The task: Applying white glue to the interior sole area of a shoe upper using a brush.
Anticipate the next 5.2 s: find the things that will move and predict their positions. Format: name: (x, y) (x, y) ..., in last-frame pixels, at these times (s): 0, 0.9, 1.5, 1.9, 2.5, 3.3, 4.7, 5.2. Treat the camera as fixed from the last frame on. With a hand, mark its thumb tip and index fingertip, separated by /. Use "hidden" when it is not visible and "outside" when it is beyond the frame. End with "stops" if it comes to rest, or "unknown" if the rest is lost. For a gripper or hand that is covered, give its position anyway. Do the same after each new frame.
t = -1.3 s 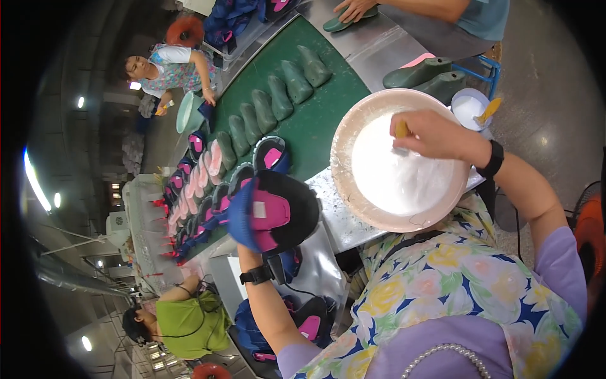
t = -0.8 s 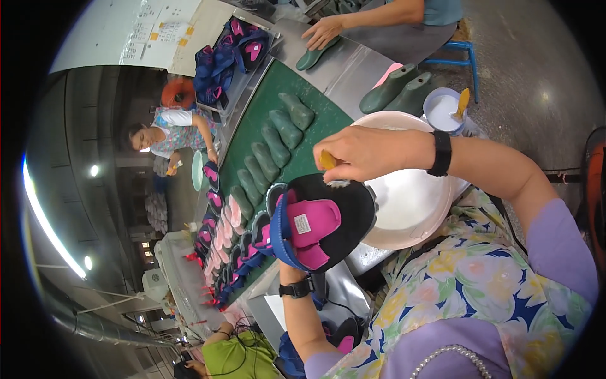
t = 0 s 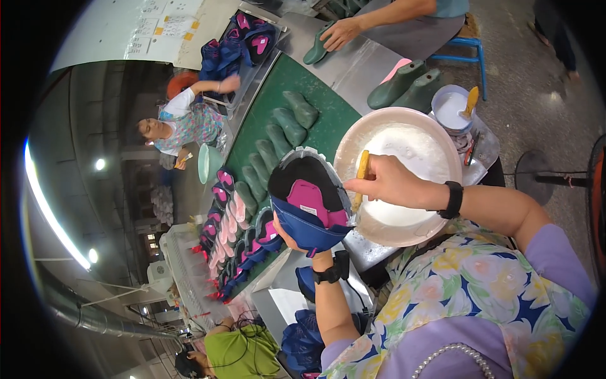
yellow-handled glue brush: (361, 178) (348, 186) (352, 166) (341, 190) (362, 197) (358, 182) (399, 164) (395, 158)
navy shoe upper with pink lining: (311, 202) (349, 221) (363, 222) (360, 218) (355, 220) (348, 232) (301, 186) (291, 195)
left hand: (311, 217)/(306, 202) (342, 212)/(360, 207) (349, 209)/(363, 204) (354, 215)/(369, 215) (351, 218)/(362, 216) (327, 222)/(337, 211) (302, 202)/(291, 194) (295, 273)/(288, 255)
right hand: (349, 188)/(361, 182) (348, 192)/(348, 183) (347, 181)/(353, 172) (341, 207)/(340, 193) (361, 207)/(357, 200) (354, 197)/(355, 187) (396, 160)/(399, 159) (395, 158)/(395, 153)

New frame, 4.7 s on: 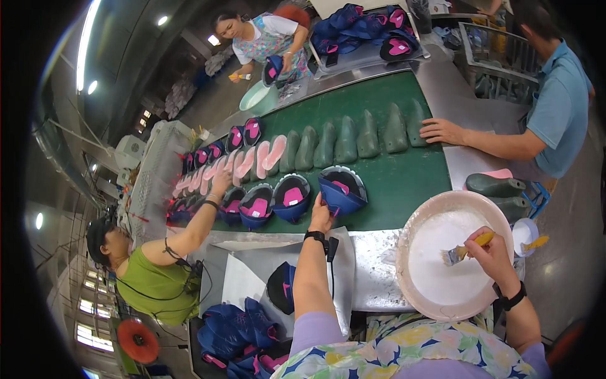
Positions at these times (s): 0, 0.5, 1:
navy shoe upper with pink lining: (283, 287) (283, 287) (302, 276)
left hand: (329, 204)/(323, 189) (275, 263)/(282, 241) (306, 269)/(296, 255)

